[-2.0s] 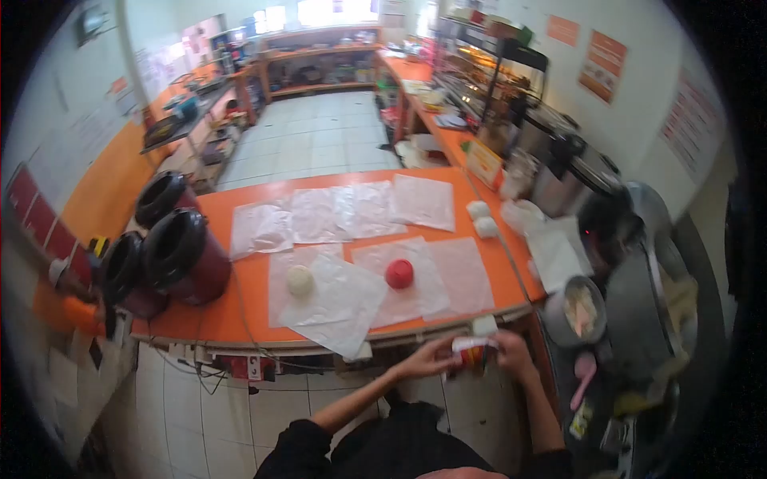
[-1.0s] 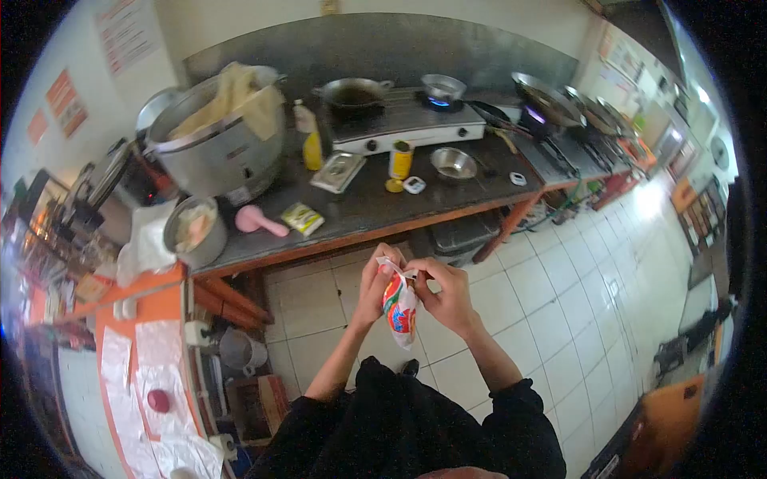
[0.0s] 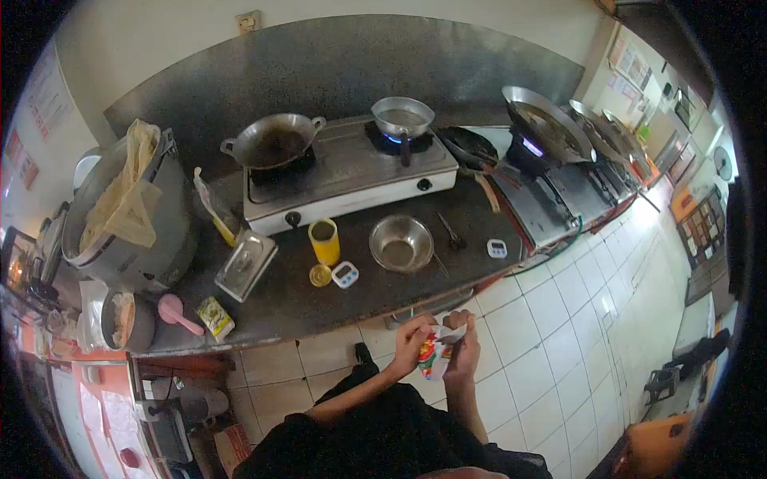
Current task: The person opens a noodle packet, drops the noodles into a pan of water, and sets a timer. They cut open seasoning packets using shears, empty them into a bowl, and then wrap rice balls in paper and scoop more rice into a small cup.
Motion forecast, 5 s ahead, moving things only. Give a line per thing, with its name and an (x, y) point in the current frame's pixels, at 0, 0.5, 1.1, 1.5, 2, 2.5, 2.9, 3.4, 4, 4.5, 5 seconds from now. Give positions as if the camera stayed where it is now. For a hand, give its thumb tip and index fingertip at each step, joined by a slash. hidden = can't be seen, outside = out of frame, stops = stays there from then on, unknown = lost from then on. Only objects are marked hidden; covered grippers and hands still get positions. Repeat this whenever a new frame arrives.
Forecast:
instant noodle wrapper: (436, 351) (438, 258) (430, 268) (435, 264) (441, 266) (430, 279) (438, 276) (447, 235) (411, 117) (392, 95) (371, 99)
yellow noodle block: hidden (439, 262) (425, 273) (435, 271) (441, 277) (423, 297) (439, 293) (457, 240) (423, 110) (404, 84) (416, 93)
left hand: (427, 327)/(434, 332) (427, 236)/(437, 232) (404, 241)/(419, 244) (410, 238)/(425, 241) (419, 249)/(427, 253) (403, 268)/(428, 284) (411, 276)/(425, 284) (448, 251)/(440, 240) (397, 121)/(410, 121) (377, 94)/(388, 95) (357, 98)/(367, 99)
right hand: (475, 318)/(458, 316) (469, 228)/(459, 227) (437, 257)/(428, 246) (439, 260)/(427, 242) (445, 258)/(433, 239) (446, 263)/(429, 245) (458, 260)/(445, 240) (464, 220)/(458, 207) (427, 103)/(428, 92) (411, 75)/(412, 71) (421, 83)/(426, 80)

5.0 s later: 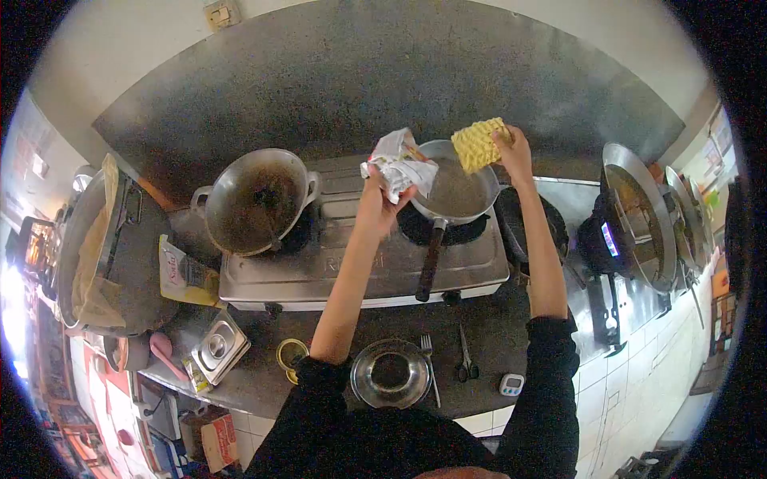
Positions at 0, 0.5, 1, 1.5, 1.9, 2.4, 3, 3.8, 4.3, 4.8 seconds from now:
instant noodle wrapper: (398, 165) (382, 169) (362, 291) (363, 345) (350, 361) (262, 415) (230, 417) (192, 424) (194, 403) (195, 388)
yellow noodle block: (482, 144) (454, 188) stops
left hand: (371, 164)/(393, 160) (334, 183)/(363, 172) (342, 324)/(333, 289) (336, 377)/(349, 349) (330, 394)/(339, 368) (252, 447)/(253, 423) (235, 451)/(231, 424) (199, 454)/(190, 429) (190, 428)/(187, 412) (191, 413)/(190, 397)
right hand: (493, 134)/(503, 126) (560, 226)/(554, 205) (511, 414)/(511, 395) (509, 416)/(511, 395) (502, 411)/(510, 392) (510, 411)/(510, 394) (500, 410)/(502, 397) (337, 411)/(321, 390) (342, 406)/(326, 385) (346, 408)/(325, 388)

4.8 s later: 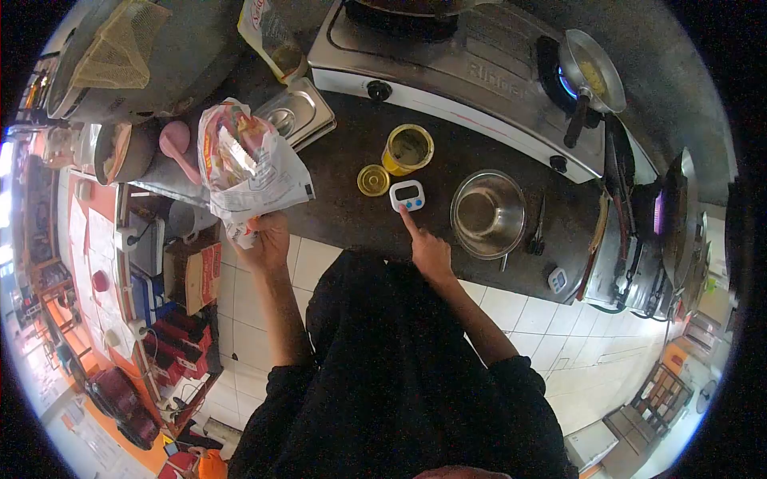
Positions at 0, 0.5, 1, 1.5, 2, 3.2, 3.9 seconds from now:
instant noodle wrapper: (249, 166) (254, 167) (251, 169) (248, 170) (313, 163) (637, 63) (652, 76)
silver foil seasoning sachet: hidden hidden hidden hidden hidden (593, 221) (552, 245)
clear sauce and oil sachet: hidden hidden hidden hidden hidden (590, 229) (555, 236)
left hand: (226, 213)/(234, 182) (230, 210)/(237, 178) (226, 209)/(236, 177) (227, 207)/(236, 178) (274, 197)/(289, 171) (642, 63)/(635, 56) (642, 77)/(652, 67)
right hand: (419, 240)/(406, 208) (420, 239)/(404, 206) (416, 239)/(403, 204) (424, 237)/(422, 199) (439, 218)/(437, 198) (601, 238)/(598, 235) (564, 250)/(571, 246)

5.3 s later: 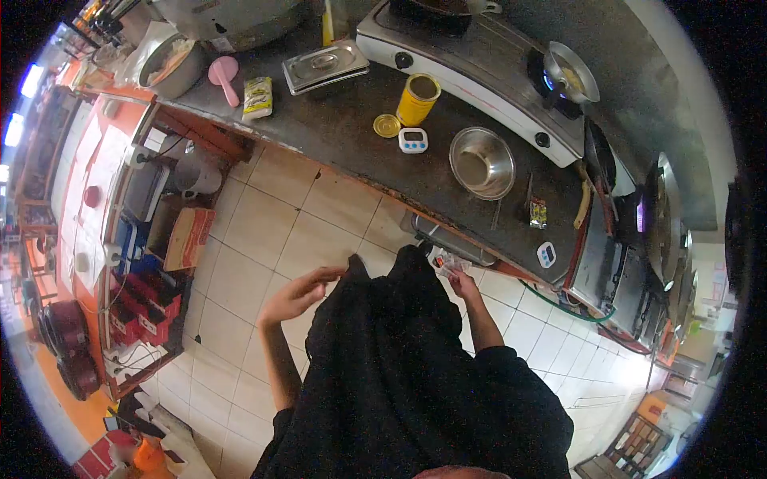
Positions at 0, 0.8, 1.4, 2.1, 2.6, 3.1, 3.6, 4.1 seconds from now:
silver foil seasoning sachet: (538, 212) (538, 212) (538, 212) (546, 212) (518, 135) (497, 124) (489, 128) (493, 146)
black-handled scissors: (527, 198) (527, 198) (527, 198) (527, 198) (521, 199) (509, 199) (499, 183) (497, 181)
metal fork: (497, 212) (497, 212) (503, 185) (505, 205) (491, 217) stops
left hand: (330, 298)/(342, 269) (482, 299)/(491, 292) (533, 257)/(526, 258) (546, 214)/(543, 200) (520, 149)/(517, 136) (508, 138)/(497, 125) (500, 141)/(491, 129) (501, 160)/(494, 145)
right hand: (452, 266)/(451, 264) (452, 274)/(447, 265) (494, 206)/(500, 211) (511, 233)/(516, 224) (520, 218)/(527, 218) (505, 198)/(502, 202) (500, 193)/(497, 195) (496, 191)/(495, 191)

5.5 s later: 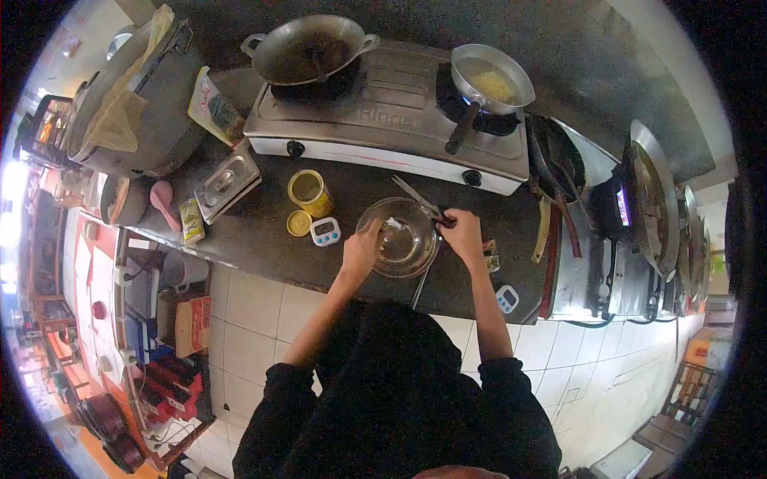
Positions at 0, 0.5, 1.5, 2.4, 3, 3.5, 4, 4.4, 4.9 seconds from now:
silver foil seasoning sachet: (389, 226) (395, 227) (397, 228) (388, 243) (336, 301) (392, 309) hidden hidden hidden
clear sauce and oil sachet: (490, 255) (490, 255) (490, 255) (490, 255) (490, 255) (496, 269) (455, 271) (399, 255) (393, 252)
black-handled scissors: (427, 205) (406, 212) (404, 215) (446, 227) (475, 255) (507, 286) (500, 273) (457, 257) (441, 297)
left hand: (386, 235)/(381, 223) (389, 229)/(390, 220) (394, 231)/(398, 220) (393, 239)/(390, 231) (333, 291)/(340, 292) (394, 308)/(397, 306) (370, 326)/(376, 319) (393, 273)/(393, 248) (414, 282)/(381, 251)
right hand: (441, 225)/(446, 214) (415, 231)/(418, 221) (418, 235)/(420, 222) (443, 241)/(446, 239) (478, 275)/(489, 268) (500, 283)/(507, 282) (473, 275)/(483, 275) (431, 276)/(445, 263) (427, 315)/(436, 316)

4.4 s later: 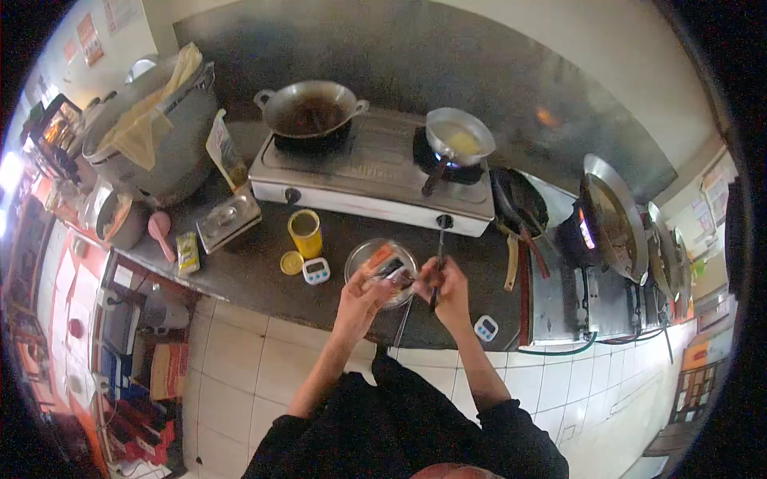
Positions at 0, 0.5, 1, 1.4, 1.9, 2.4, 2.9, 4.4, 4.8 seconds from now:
clear sauce and oil sachet: (388, 268) (385, 255) (385, 262) (389, 264) (403, 263) (428, 264) (445, 272) (385, 274) (390, 274)
black-handled scissors: (437, 266) (427, 297) (427, 301) (430, 302) (432, 285) (452, 283) (464, 283) (448, 301) (448, 301)
left hand: (385, 280)/(383, 263) (404, 276)/(377, 253) (403, 282)/(379, 256) (399, 284)/(379, 256) (410, 283)/(399, 258) (433, 285)/(424, 255) (445, 291)/(447, 265) (378, 266)/(378, 262) (382, 274)/(386, 267)
right hand: (417, 284)/(428, 274) (416, 317)/(424, 322) (416, 317)/(429, 331) (415, 314)/(436, 323) (420, 299)/(440, 308) (439, 294)/(459, 304) (458, 298)/(475, 313) (391, 272)/(392, 266) (391, 269)/(392, 262)

